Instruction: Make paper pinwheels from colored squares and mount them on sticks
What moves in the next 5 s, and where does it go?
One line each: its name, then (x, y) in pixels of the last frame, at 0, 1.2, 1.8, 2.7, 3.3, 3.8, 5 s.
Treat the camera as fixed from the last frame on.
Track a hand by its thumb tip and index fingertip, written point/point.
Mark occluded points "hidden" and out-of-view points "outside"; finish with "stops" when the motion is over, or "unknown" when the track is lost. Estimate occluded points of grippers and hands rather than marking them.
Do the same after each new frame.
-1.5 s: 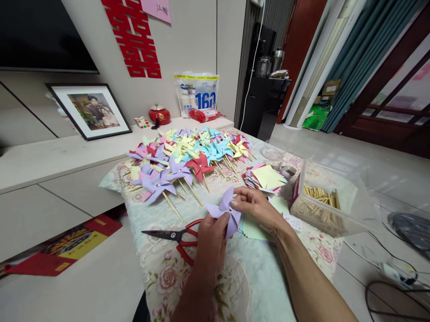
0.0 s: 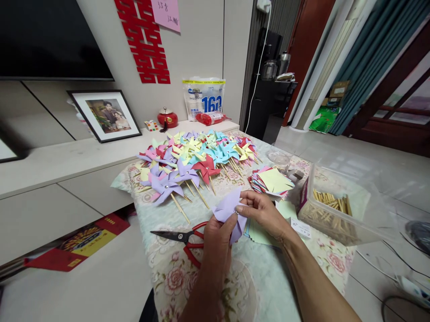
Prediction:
purple paper pinwheel: (232, 215) (224, 211) (226, 212) (226, 211) (221, 210) (221, 210) (226, 211)
left hand: (240, 213)/(235, 203) (233, 215)/(226, 210) (233, 216)/(229, 214) (233, 216)/(228, 213) (226, 218)/(220, 208) (228, 216)/(220, 209) (231, 212)/(230, 213)
right hand: (235, 209)/(232, 201) (234, 210)/(232, 215) (236, 212)/(237, 217) (236, 216)/(240, 218) (246, 227)/(242, 228) (243, 212)/(236, 205) (237, 210)/(234, 216)

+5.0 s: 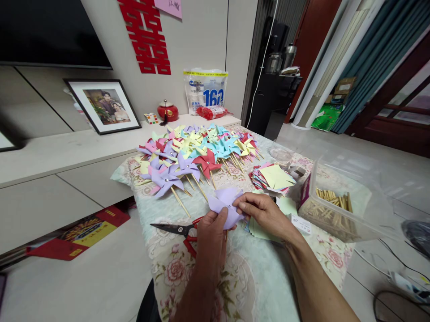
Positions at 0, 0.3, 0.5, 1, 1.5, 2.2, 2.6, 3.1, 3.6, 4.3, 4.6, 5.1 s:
purple paper pinwheel: (226, 206) (228, 206) (229, 205) (229, 206) (232, 207) (232, 208) (235, 207) (235, 209) (232, 211) (227, 207) stops
left hand: (232, 207)/(231, 207) (235, 208)/(233, 205) (237, 210)/(236, 206) (241, 214)/(235, 204) (236, 214)/(232, 205) (233, 207)/(232, 205) (236, 208)/(236, 206) (236, 209)/(234, 205) (233, 208)/(229, 203) (228, 207)/(225, 203) (224, 206)/(220, 205) (229, 209)/(226, 203)
right hand: (238, 205)/(235, 211) (233, 209)/(235, 211) (233, 210)/(237, 213) (236, 210)/(240, 215) (238, 209)/(241, 213) (243, 190)/(244, 181) (238, 205)/(240, 181) (238, 208)/(237, 182) (234, 211)/(234, 181) (239, 201)/(239, 187) (238, 216)/(231, 216) (233, 213)/(232, 216)

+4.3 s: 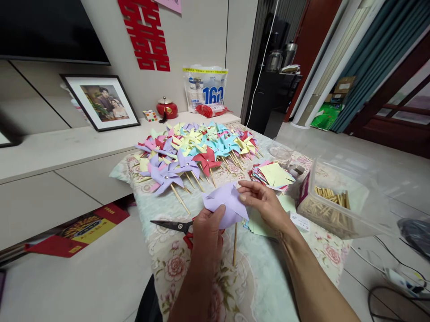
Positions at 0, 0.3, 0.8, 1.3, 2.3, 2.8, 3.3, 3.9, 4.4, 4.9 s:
purple paper pinwheel: (226, 204) (220, 204) (223, 204) (224, 205) (231, 211) (240, 215) (243, 218) (243, 219) (245, 217) (236, 208)
left hand: (228, 204)/(225, 200) (224, 203)/(220, 202) (229, 206)/(225, 200) (230, 206)/(229, 202) (240, 213)/(239, 203) (248, 217)/(248, 208) (249, 223)/(247, 216) (250, 223)/(248, 214) (249, 224)/(249, 212) (245, 212)/(238, 206)
right hand: (239, 198)/(239, 184) (238, 213)/(231, 212) (233, 210)/(232, 213) (232, 209)/(232, 211) (239, 215)/(240, 213) (246, 221)/(233, 187) (247, 224)/(232, 194) (247, 225)/(233, 200) (250, 225)/(233, 203) (238, 210)/(232, 193)

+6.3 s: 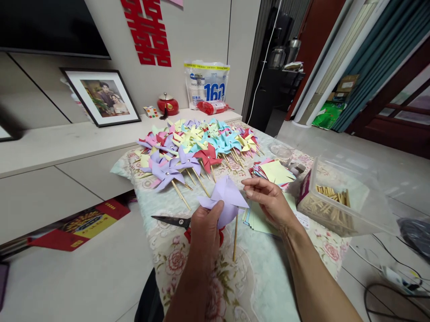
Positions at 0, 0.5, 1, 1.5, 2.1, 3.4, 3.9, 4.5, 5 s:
purple paper pinwheel: (225, 200) (224, 202) (224, 202) (226, 203) (231, 209) (239, 212) (239, 216) (233, 216) (233, 220)
left hand: (226, 200)/(224, 195) (226, 202)/(224, 200) (228, 203)/(226, 201) (233, 206)/(232, 203) (241, 211)/(239, 208) (244, 214)/(245, 209) (244, 215)/(246, 210) (235, 218)/(234, 219) (233, 224)/(232, 225)
right hand: (246, 192)/(243, 183) (236, 208)/(231, 209) (235, 210)/(231, 213) (234, 208)/(237, 212) (236, 214)/(242, 216) (243, 217)/(233, 190) (242, 219)/(232, 194) (243, 210)/(232, 184) (236, 223)/(224, 197)

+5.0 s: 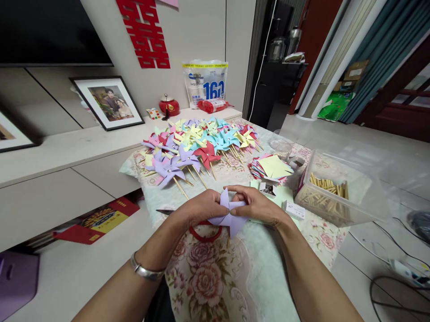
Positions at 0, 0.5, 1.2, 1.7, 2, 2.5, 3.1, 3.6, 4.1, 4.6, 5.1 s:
purple paper pinwheel: (229, 212) (233, 202) (236, 194) (235, 195) (235, 194) (236, 198) (235, 200) (234, 200) (234, 200) (234, 197) (231, 199)
left hand: (228, 215)/(228, 216) (217, 178)/(231, 192) (235, 192)/(237, 196) (235, 194)/(236, 198) (229, 197)/(210, 182) (230, 199)/(227, 203) (232, 199)/(226, 202) (232, 201)/(226, 202) (230, 201)/(226, 203) (229, 196)/(210, 180) (235, 199)/(232, 193)
right hand: (232, 214)/(222, 191) (237, 202)/(230, 179) (238, 194)/(234, 177) (237, 195)/(232, 178) (237, 194)/(233, 178) (236, 198)/(230, 182) (234, 201)/(228, 184) (234, 201)/(227, 186) (234, 201)/(226, 183) (234, 197)/(231, 176) (232, 200)/(227, 179)

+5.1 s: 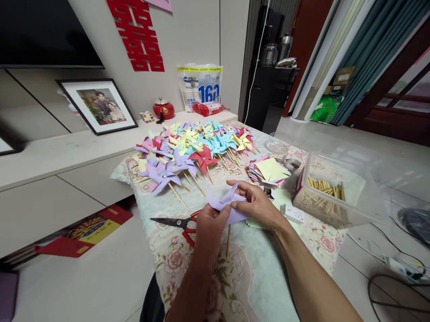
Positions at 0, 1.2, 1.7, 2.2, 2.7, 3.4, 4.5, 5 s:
purple paper pinwheel: (229, 205) (219, 205) (221, 206) (222, 206) (222, 206) (223, 205) (210, 196) (210, 197)
left hand: (234, 204)/(230, 198) (228, 204)/(227, 198) (231, 206)/(229, 200) (230, 207)/(229, 202) (229, 206)/(228, 201) (230, 205)/(229, 202) (213, 198)/(209, 195) (215, 198)/(211, 193)
right hand: (230, 206)/(225, 183) (229, 205)/(231, 211) (231, 206)/(233, 209) (232, 207)/(234, 209) (230, 206)/(225, 207) (232, 202)/(228, 201) (231, 214)/(230, 218) (228, 215)/(224, 218)

